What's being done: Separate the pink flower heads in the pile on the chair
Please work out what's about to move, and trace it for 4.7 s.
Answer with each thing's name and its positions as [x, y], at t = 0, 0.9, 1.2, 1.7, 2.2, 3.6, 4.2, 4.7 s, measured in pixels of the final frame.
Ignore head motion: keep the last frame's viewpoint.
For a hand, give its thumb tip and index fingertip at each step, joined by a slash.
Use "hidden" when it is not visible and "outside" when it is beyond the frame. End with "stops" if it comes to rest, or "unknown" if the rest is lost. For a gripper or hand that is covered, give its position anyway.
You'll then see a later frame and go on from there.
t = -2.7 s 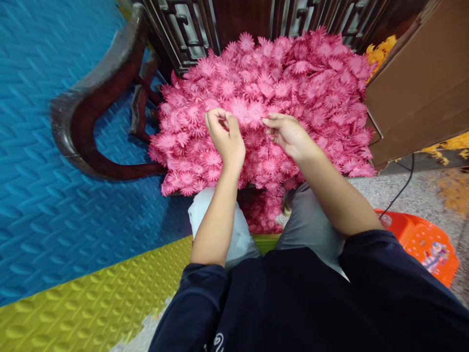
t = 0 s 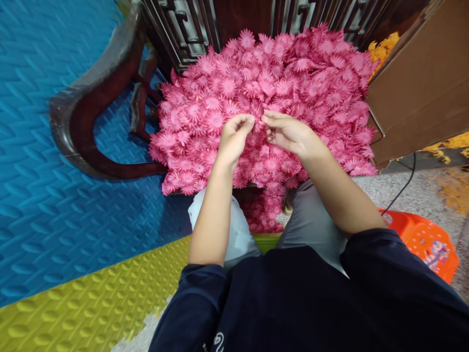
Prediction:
stack of pink flower heads: [258, 120] [269, 107] [256, 118] [259, 118] [260, 117] [258, 120] [257, 119] [257, 112]
left hand: [254, 119]/[255, 123] [205, 109]/[208, 107] [232, 113]/[223, 111] [256, 121]/[256, 125] [259, 119]/[256, 125] [253, 116]/[255, 118] [251, 116]/[253, 118] [228, 105]/[231, 116]
right hand: [259, 119]/[257, 113] [275, 111]/[275, 109] [265, 119]/[267, 115] [260, 121]/[265, 117] [262, 118]/[266, 116] [258, 107]/[259, 118] [257, 107]/[258, 121] [260, 111]/[265, 118]

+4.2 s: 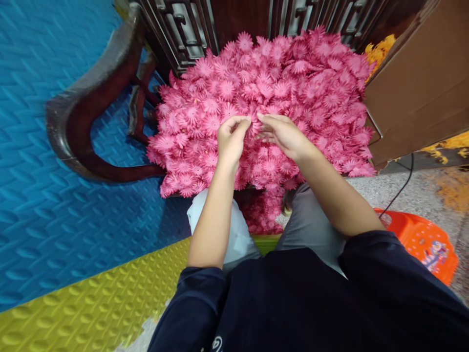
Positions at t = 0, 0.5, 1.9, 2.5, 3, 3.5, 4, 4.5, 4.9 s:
stack of pink flower heads: [255, 121] [255, 114] [257, 120] [256, 122] [252, 115] [271, 102] [255, 112] [255, 119] [256, 120]
pink flower head: hidden hidden hidden hidden [237, 111] [194, 104] hidden hidden hidden
left hand: [249, 118]/[251, 119] [226, 107]/[229, 118] [255, 123]/[254, 124] [251, 126]/[251, 130] [225, 106]/[227, 117] [191, 108]/[199, 113] [248, 116]/[248, 120] [252, 123]/[252, 126] [252, 121]/[250, 129]
right hand: [254, 109]/[256, 123] [258, 113]/[264, 120] [253, 121]/[259, 125] [253, 124]/[261, 130] [255, 119]/[260, 123] [277, 108]/[273, 111] [260, 117]/[261, 119] [253, 119]/[254, 122] [254, 117]/[255, 121]

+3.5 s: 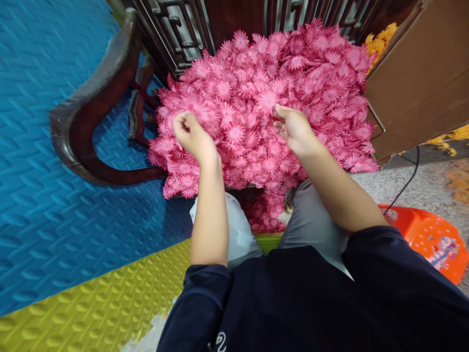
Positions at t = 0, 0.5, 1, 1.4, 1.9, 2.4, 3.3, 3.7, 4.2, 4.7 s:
stack of pink flower heads: [267, 101] [252, 111] [252, 119] [253, 120] [251, 113] [276, 96] [253, 117] [250, 120] [252, 113] [256, 114]
pink flower head: hidden hidden hidden hidden [232, 110] [187, 104] hidden hidden hidden hidden
pink flower head: hidden hidden hidden hidden hidden hidden hidden hidden [233, 110] [206, 106]
left hand: [188, 111]/[197, 115] [245, 116]/[245, 120] [249, 122]/[250, 125] [249, 121]/[248, 129] [225, 108]/[224, 123] [181, 114]/[187, 122] [252, 121]/[250, 125] [248, 122]/[248, 130] [228, 111]/[229, 122] [202, 107]/[208, 124]
right hand: [274, 106]/[270, 110] [258, 116]/[258, 118] [249, 118]/[251, 122] [251, 116]/[252, 121] [260, 115]/[257, 116] [280, 99]/[275, 104] [252, 115]/[249, 119] [250, 117]/[249, 121] [262, 116]/[259, 117] [265, 105]/[261, 114]

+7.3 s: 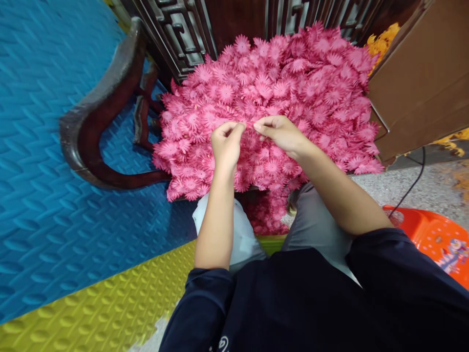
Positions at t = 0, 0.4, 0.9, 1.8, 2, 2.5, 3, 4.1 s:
pink flower head: hidden hidden hidden hidden hidden hidden [240, 113] [210, 117]
left hand: [239, 123]/[242, 132] [224, 111]/[228, 124] [213, 116]/[221, 123] [248, 120]/[244, 123] [256, 126]/[252, 127] [241, 116]/[241, 124] [230, 111]/[233, 122] [216, 113]/[211, 112]
right hand: [247, 125]/[255, 133] [253, 119]/[261, 130] [255, 121]/[259, 130] [261, 122]/[261, 130] [259, 124]/[259, 131] [263, 121]/[266, 128] [264, 121]/[267, 127] [259, 116]/[263, 125]

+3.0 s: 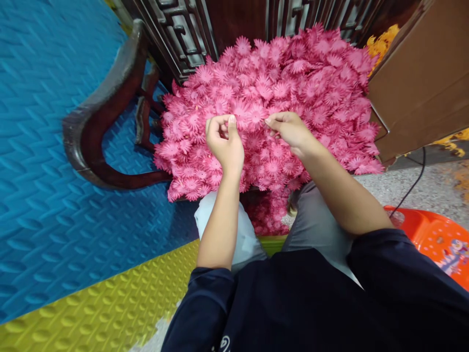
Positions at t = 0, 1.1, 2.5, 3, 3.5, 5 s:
pink flower head: [241, 113] [212, 117] hidden hidden hidden hidden
left hand: [232, 111]/[234, 123] [217, 113]/[212, 113] [239, 113]/[237, 131] [223, 112]/[230, 129] unknown
right hand: [265, 121]/[268, 128] [260, 117]/[263, 125] [262, 112]/[269, 125] [269, 103]/[265, 116] [267, 110]/[269, 121] [256, 111]/[259, 126]

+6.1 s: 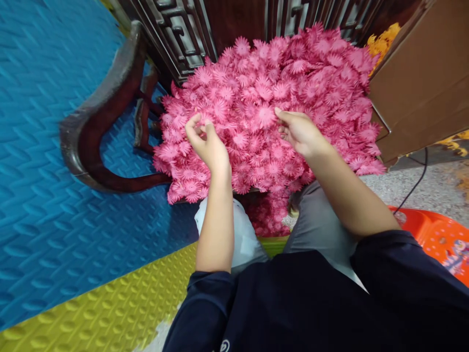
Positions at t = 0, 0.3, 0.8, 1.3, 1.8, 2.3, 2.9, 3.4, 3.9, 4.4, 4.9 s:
stack of pink flower heads: [266, 116] [259, 121] [260, 124] [259, 125] [260, 123] [263, 115] [246, 119] [251, 124] [256, 120] [275, 105] [282, 104]
right hand: [274, 104]/[275, 117] [259, 112]/[263, 127] [256, 116]/[260, 131] [255, 118]/[258, 133] [261, 113]/[267, 129] [275, 97]/[278, 121] [251, 123]/[253, 124] [250, 123]/[253, 125] [262, 110]/[263, 121] [283, 97]/[277, 108] [290, 108]/[287, 103]

